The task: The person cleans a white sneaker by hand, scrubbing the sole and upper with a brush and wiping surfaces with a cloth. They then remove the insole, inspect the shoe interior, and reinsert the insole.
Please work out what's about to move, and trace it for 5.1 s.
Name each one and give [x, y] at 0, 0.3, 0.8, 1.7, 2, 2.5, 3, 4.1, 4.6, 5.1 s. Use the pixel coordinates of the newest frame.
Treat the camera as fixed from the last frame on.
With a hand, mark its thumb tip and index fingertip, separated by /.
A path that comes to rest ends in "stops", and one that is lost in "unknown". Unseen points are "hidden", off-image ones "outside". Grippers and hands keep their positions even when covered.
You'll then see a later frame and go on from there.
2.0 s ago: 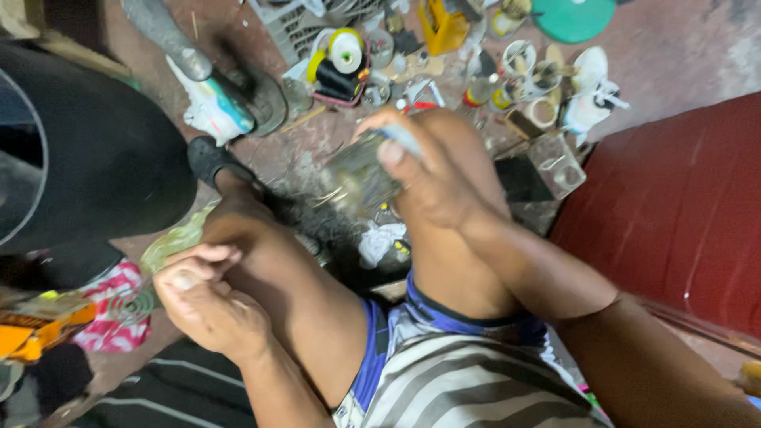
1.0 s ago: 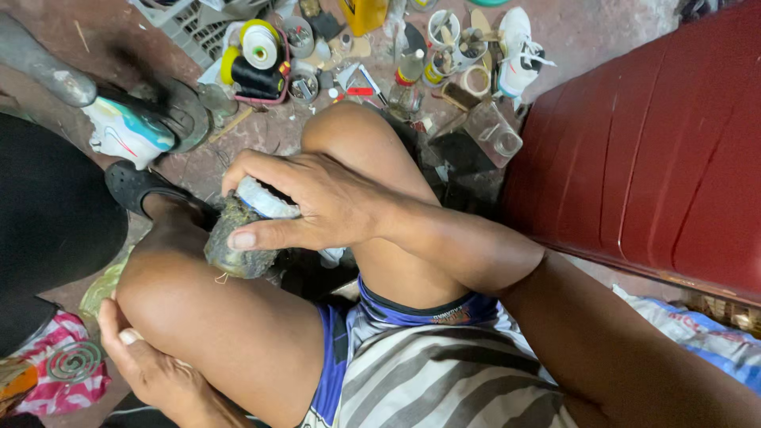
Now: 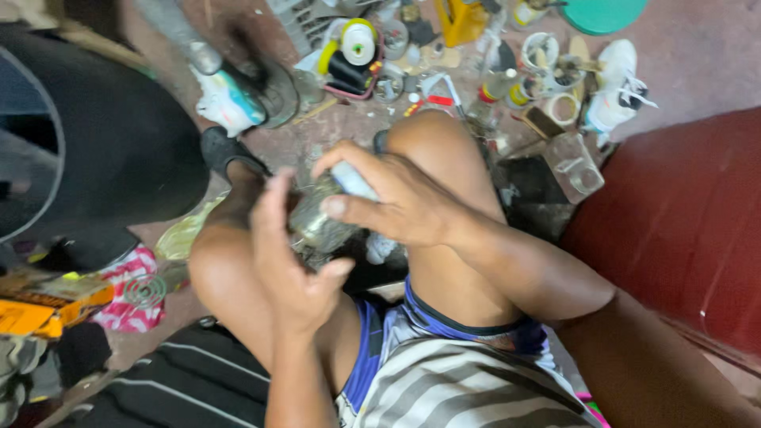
grimy glue jar with white top: [329, 212] [302, 221] [319, 225] [335, 239] [332, 249] [314, 247] [509, 53] [476, 42] [475, 56] [486, 50]
left hand: [346, 258]/[273, 186] [295, 246]/[306, 205] [300, 227]/[336, 218] [347, 233]/[332, 216] [308, 232]/[334, 223] [319, 236]/[313, 222] [272, 252]/[201, 227] unknown
right hand: [327, 208]/[320, 172] [321, 201]/[310, 173] [325, 216]/[329, 177] [328, 207]/[318, 184] [328, 249]/[321, 190] [309, 223]/[306, 195] [584, 26]/[535, 10] [477, 60]/[477, 25] [483, 55]/[480, 40] [456, 88]/[458, 75]

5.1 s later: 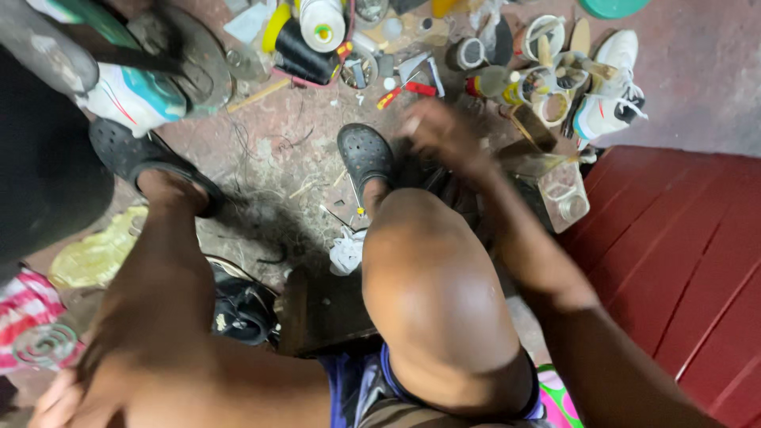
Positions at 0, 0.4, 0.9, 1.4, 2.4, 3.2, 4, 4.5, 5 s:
white sneaker with teal and red accents: [609, 86] [609, 86] [609, 86] [609, 86] [609, 86] [604, 101] [636, 97] [610, 85] [316, 144]
left hand: [105, 381]/[55, 354] [160, 425]/[131, 373] outside/[178, 392] [266, 420]/[258, 385] outside/[148, 415] unknown
right hand: [423, 123]/[424, 100] [414, 197]/[392, 193] [358, 344]/[358, 302] [377, 327]/[374, 299] outside/[425, 372] [610, 117]/[626, 107] [637, 100]/[646, 110] [630, 166]/[624, 163] outside

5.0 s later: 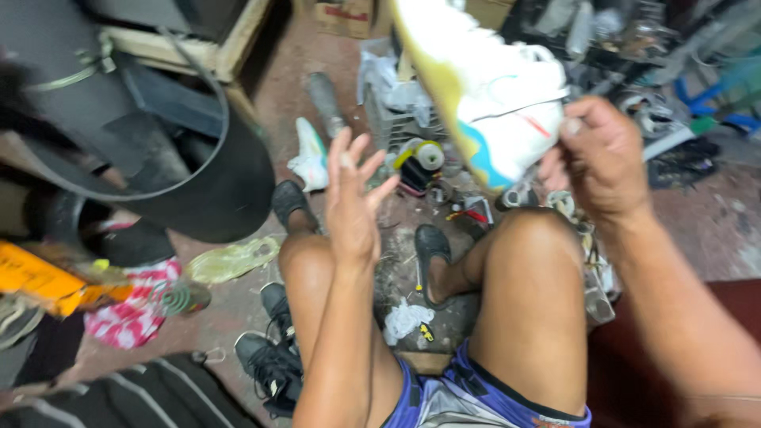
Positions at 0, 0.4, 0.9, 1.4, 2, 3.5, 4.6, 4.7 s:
white sneaker with teal and red accents: [487, 89] [379, 126] [376, 118] [369, 117] [377, 123] [385, 130] [392, 136] [390, 137]
left hand: [343, 166]/[343, 137] [326, 146]/[360, 117] [331, 146]/[360, 121] [326, 146]/[352, 116] [328, 153]/[355, 129] [313, 148]/[311, 118] [307, 161]/[327, 130] [301, 163]/[326, 135]
right hand: [567, 123]/[555, 125] [477, 141]/[467, 147] [483, 138]/[468, 131] [452, 154]/[442, 128] [428, 165]/[423, 145] [447, 172]/[436, 138] [455, 181]/[450, 138] [452, 182]/[449, 143]

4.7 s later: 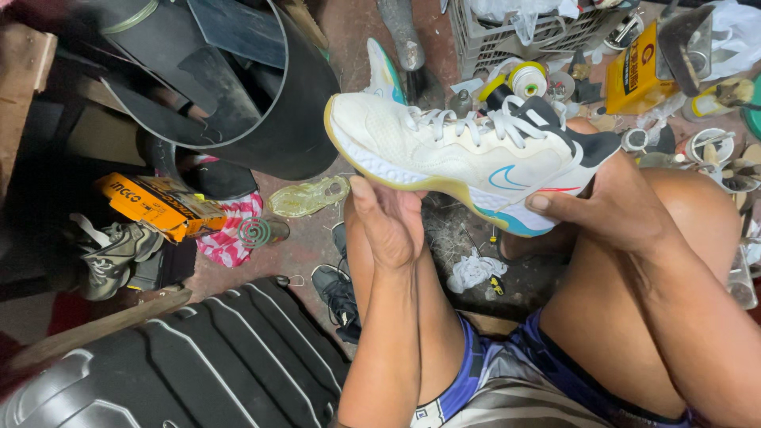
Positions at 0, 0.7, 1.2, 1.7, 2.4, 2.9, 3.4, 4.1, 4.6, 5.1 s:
white sneaker with teal and red accents: [461, 157] [472, 168] [506, 188] [534, 216] [522, 225] [512, 185] [513, 185] [548, 203] [616, 194] [603, 186]
left hand: [359, 178]/[386, 137] [321, 177]/[341, 150] [458, 200]/[451, 162] [524, 226]/[533, 178] [487, 199]/[478, 186] [430, 166]/[422, 161] [484, 179]/[481, 161] [581, 239]/[590, 226] [619, 268]/[648, 242] [547, 277]/[539, 267]
right hand: [534, 202]/[533, 148] [535, 201]/[538, 150] [550, 216]/[546, 152] [574, 227]/[552, 175] [574, 237]/[538, 177] [553, 218]/[543, 143] [517, 237]/[542, 146] [618, 251]/[642, 220] [613, 244]/[642, 248] [605, 250]/[628, 249]

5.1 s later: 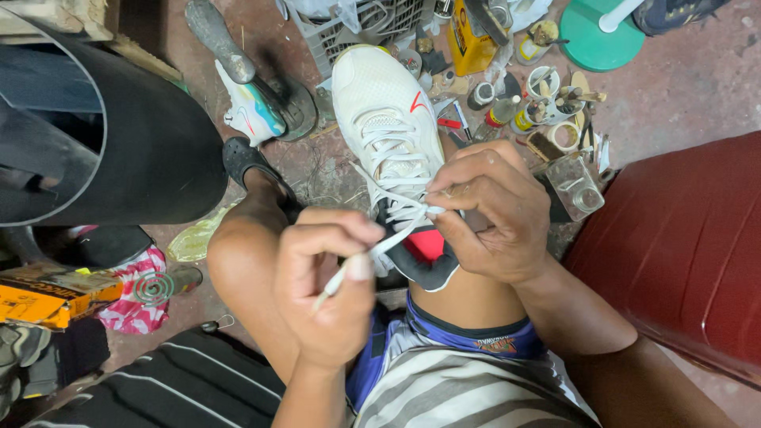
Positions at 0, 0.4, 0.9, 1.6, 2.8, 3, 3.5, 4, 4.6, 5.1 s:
white sneaker with teal and red accents: [392, 155] [394, 155] [393, 152] [397, 154] [404, 158] [406, 158] [407, 159] [404, 168] stops
left hand: [366, 253]/[355, 247] [379, 254]/[367, 241] [401, 237]/[386, 229] [404, 239]/[391, 231] [413, 243]/[402, 232] [407, 262]/[408, 237] [410, 245]/[401, 239] [412, 244]/[410, 226] [405, 239]/[395, 232] [405, 238]/[404, 231]
right hand: [432, 206]/[438, 201] [417, 217]/[425, 208] [420, 225]/[412, 208] [422, 235]/[418, 213] [429, 238]/[437, 224] [429, 245]/[440, 226] [433, 235]/[434, 223] [433, 235]/[441, 223] [429, 240]/[437, 229] [432, 230]/[440, 220]

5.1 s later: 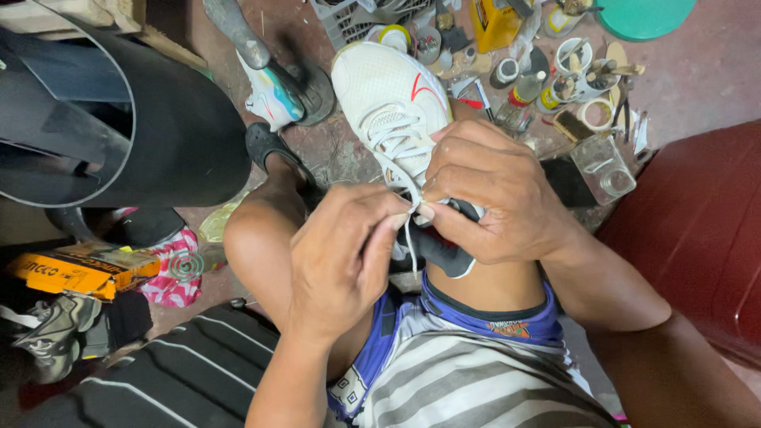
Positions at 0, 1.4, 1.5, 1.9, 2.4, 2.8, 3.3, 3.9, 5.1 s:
white sneaker with teal and red accents: [400, 140] [406, 139] [406, 135] [402, 133] [353, 166] [342, 176] [344, 162] [343, 133] [322, 150]
left hand: [399, 214]/[395, 206] [293, 197]/[295, 188] [381, 199]/[376, 171] [417, 171]/[412, 164] [320, 172]/[323, 189] [222, 174]/[199, 130] [328, 189]/[319, 170] [336, 169]/[340, 165] [327, 152]/[311, 125]
right hand: [429, 206]/[435, 196] [432, 196]/[441, 168] [425, 198]/[434, 159] [457, 196]/[479, 169] [406, 176]/[408, 164] [375, 155]/[376, 141] [389, 133]/[394, 126] [378, 126]/[385, 119] [366, 139]/[369, 125]

